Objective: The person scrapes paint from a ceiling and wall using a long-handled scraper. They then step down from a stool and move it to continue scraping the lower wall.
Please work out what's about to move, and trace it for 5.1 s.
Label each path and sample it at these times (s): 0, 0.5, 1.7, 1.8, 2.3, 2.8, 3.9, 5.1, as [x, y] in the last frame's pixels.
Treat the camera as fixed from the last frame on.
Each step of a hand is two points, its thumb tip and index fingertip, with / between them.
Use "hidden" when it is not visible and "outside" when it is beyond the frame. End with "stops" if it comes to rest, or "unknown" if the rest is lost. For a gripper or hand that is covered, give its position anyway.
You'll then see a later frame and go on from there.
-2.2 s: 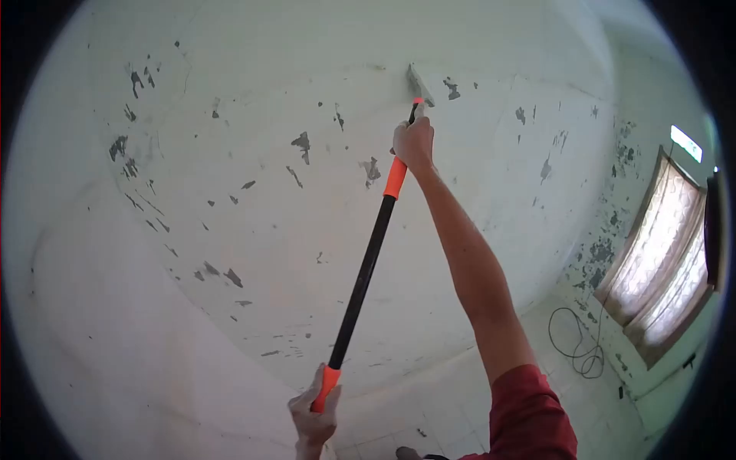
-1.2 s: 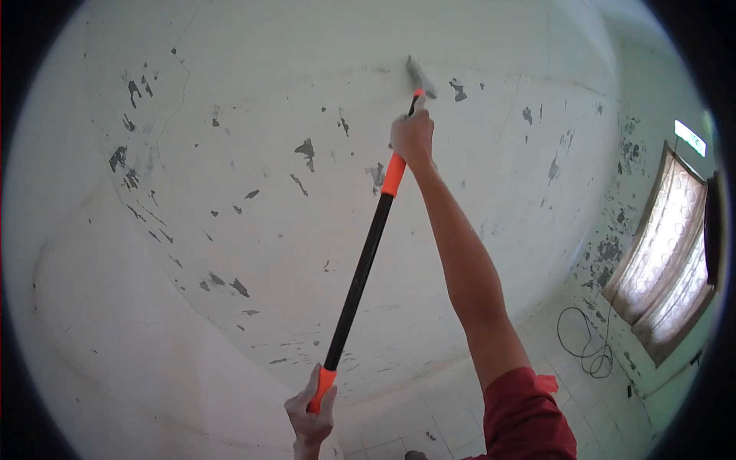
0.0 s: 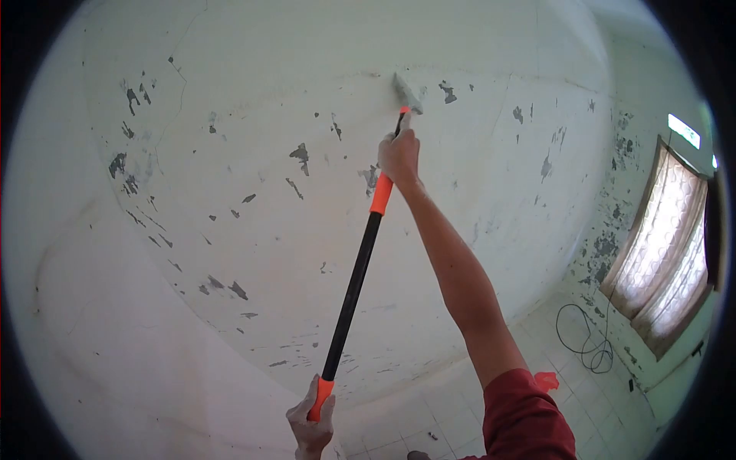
long orange and black scraper: [368, 242] [382, 214] [411, 203] [413, 197] [419, 200] [434, 188] [446, 197] [301, 278]
left hand: [332, 397]/[313, 375] [337, 379]/[320, 355] [365, 372]/[347, 348] [365, 366]/[346, 342] [374, 365]/[355, 339] [386, 355]/[367, 327] [406, 362]/[386, 334] [292, 416]/[273, 398]
right hand: [395, 134]/[415, 111] [404, 116]/[417, 104] [430, 111]/[444, 98] [431, 108]/[445, 95] [439, 110]/[445, 101] [450, 102]/[453, 93] [457, 110]/[460, 106] [319, 156]/[341, 131]

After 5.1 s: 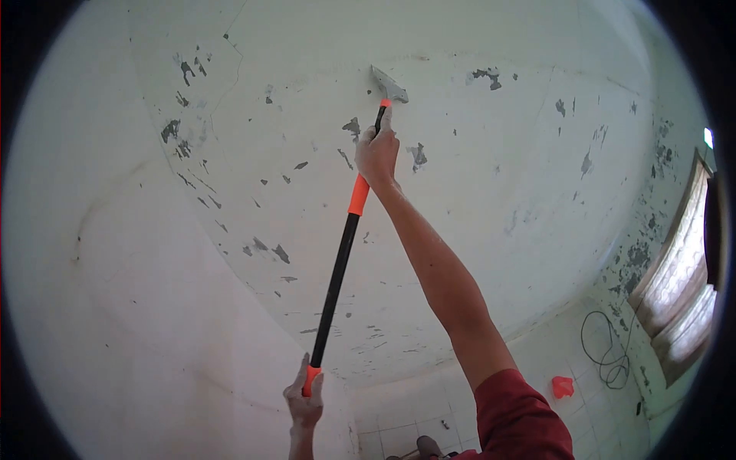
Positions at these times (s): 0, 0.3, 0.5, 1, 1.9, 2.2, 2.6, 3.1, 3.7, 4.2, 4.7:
long orange and black scraper: [347, 239] [315, 224] [311, 225] [321, 234] [331, 230] [339, 232] [340, 242] [352, 224] [359, 214] [359, 224] [362, 209]
left hand: [319, 375]/[304, 356] [264, 362]/[252, 341] [259, 363]/[248, 343] [278, 371]/[267, 350] [288, 364]/[282, 348] [296, 367]/[288, 350] [301, 369]/[294, 353] [309, 365]/[300, 347] [315, 353]/[306, 337] [314, 366]/[305, 349] [316, 356]/[307, 340]
right hand: [372, 129]/[393, 108] [363, 118]/[387, 102] [361, 121]/[384, 105] [364, 123]/[385, 105] [373, 119]/[387, 109] [379, 120]/[394, 110] [379, 129]/[398, 114] [388, 117]/[411, 99] [394, 110]/[414, 95] [394, 117]/[413, 103] [398, 105]/[421, 89]

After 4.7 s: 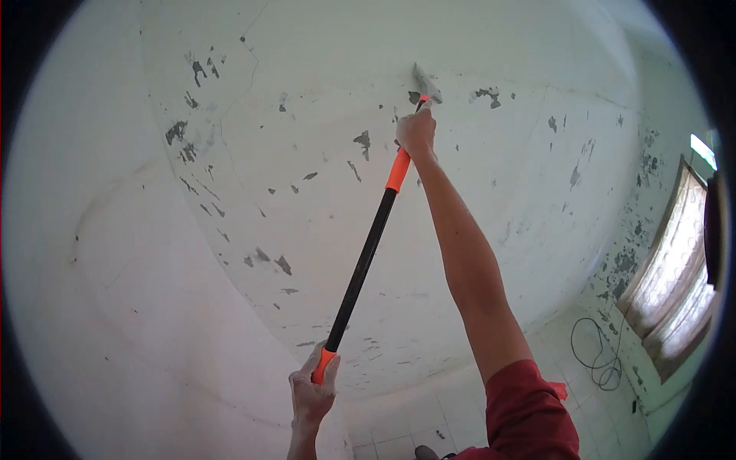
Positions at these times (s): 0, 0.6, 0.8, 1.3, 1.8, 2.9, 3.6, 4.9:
long orange and black scraper: [379, 219] [364, 258] [360, 259] [410, 288] [438, 263] [414, 237] [472, 182] [449, 195]
left hand: [335, 365]/[324, 350] [332, 392]/[322, 378] [327, 386]/[318, 374] [403, 396]/[400, 382] [426, 168]/[421, 172] [396, 152]/[390, 160] [396, 116]/[397, 127] [381, 124]/[377, 131]
right hand: [410, 120]/[430, 106] [389, 152]/[410, 135] [384, 152]/[407, 135] [407, 306]/[413, 283] [441, 295]/[444, 263] [453, 352]/[451, 332] [563, 264]/[555, 246] [528, 279]/[524, 258]

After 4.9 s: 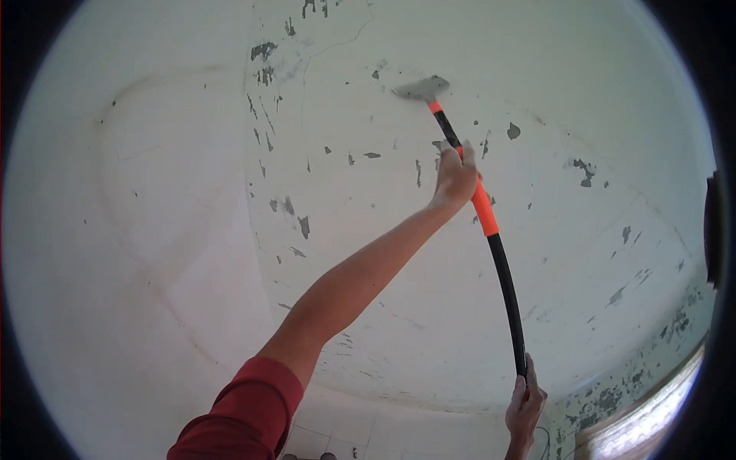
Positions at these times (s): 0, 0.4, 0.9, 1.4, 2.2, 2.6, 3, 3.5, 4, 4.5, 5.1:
long orange and black scraper: [498, 250] [492, 236] [507, 257] [492, 265] [374, 213] [380, 213] [377, 213] [375, 212] [373, 211] [367, 217] [363, 242]
left hand: [468, 139]/[461, 145] [461, 125]/[455, 137] [479, 146]/[473, 160] [470, 156]/[463, 167] [404, 132]/[396, 137] [397, 135]/[392, 144] [396, 138]/[393, 148] [398, 139]/[391, 149] [398, 139]/[389, 149] [400, 136]/[388, 150] [366, 100]/[369, 122]
right hand: [522, 378]/[531, 355] [522, 374]/[530, 350] [531, 392]/[540, 368] [506, 399]/[517, 376] [450, 329]/[462, 307] [501, 193]/[531, 172] [456, 135]/[492, 111] [495, 166]/[531, 165] [444, 115]/[478, 88] [407, 230]/[439, 206] [363, 405]/[376, 389]

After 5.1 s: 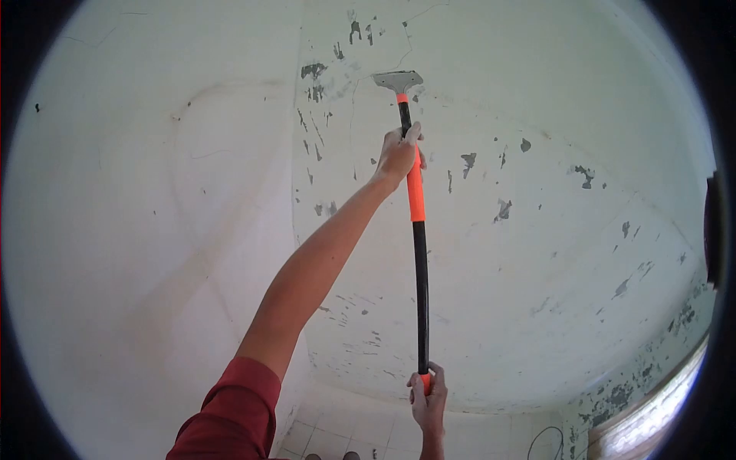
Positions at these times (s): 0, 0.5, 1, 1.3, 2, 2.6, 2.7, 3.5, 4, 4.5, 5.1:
long orange and black scraper: [420, 233] [431, 232] [425, 238] [415, 219] [419, 214] [415, 235] [418, 236] [521, 218] [534, 189] [546, 159] [553, 163]
left hand: [420, 124]/[420, 141] [420, 137]/[418, 149] [421, 150]/[419, 158] [409, 128]/[407, 136] [402, 130]/[403, 138] [401, 146]/[399, 156] [404, 144]/[403, 153] [519, 225]/[536, 194] [530, 195]/[545, 160] [539, 158]/[553, 127] [547, 154]/[561, 122]
right hand: [415, 376]/[424, 362] [441, 382]/[449, 363] [429, 367]/[437, 349] [421, 353]/[428, 335] [442, 358]/[450, 337] [436, 370]/[444, 350] [438, 377]/[445, 357] [488, 346]/[491, 327] [508, 326]/[511, 308] [528, 295]/[526, 275] [539, 296]/[535, 276]

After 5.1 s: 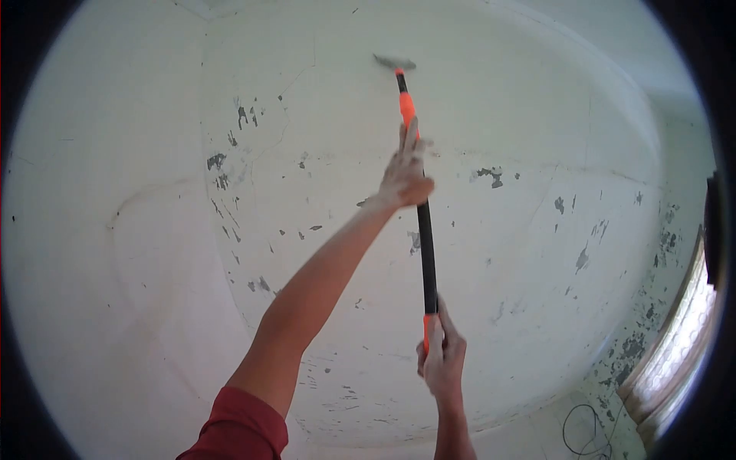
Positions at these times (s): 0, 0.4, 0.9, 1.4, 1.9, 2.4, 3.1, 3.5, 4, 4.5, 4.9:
long orange and black scraper: [420, 183] [438, 167] [477, 174] [477, 226] [492, 211] [481, 245] [469, 283] [461, 285] [471, 275] [485, 263] [505, 257]
left hand: [420, 175]/[428, 139] [437, 158]/[441, 121] [474, 163]/[483, 134] [478, 221]/[490, 190] [490, 203]/[500, 173] [480, 246]/[492, 215] [467, 286]/[484, 257] [460, 290]/[477, 262] [469, 281]/[485, 251] [483, 264]/[498, 233] [503, 256]/[513, 225]
right hand: [436, 314]/[435, 295] [456, 290]/[451, 273] [483, 288]/[477, 274] [467, 344]/[463, 329] [490, 325]/[483, 311] [472, 356]/[467, 343] [447, 392]/[445, 379] [432, 394]/[430, 382] [444, 386]/[440, 374] [465, 374]/[459, 363] [497, 370]/[486, 360]

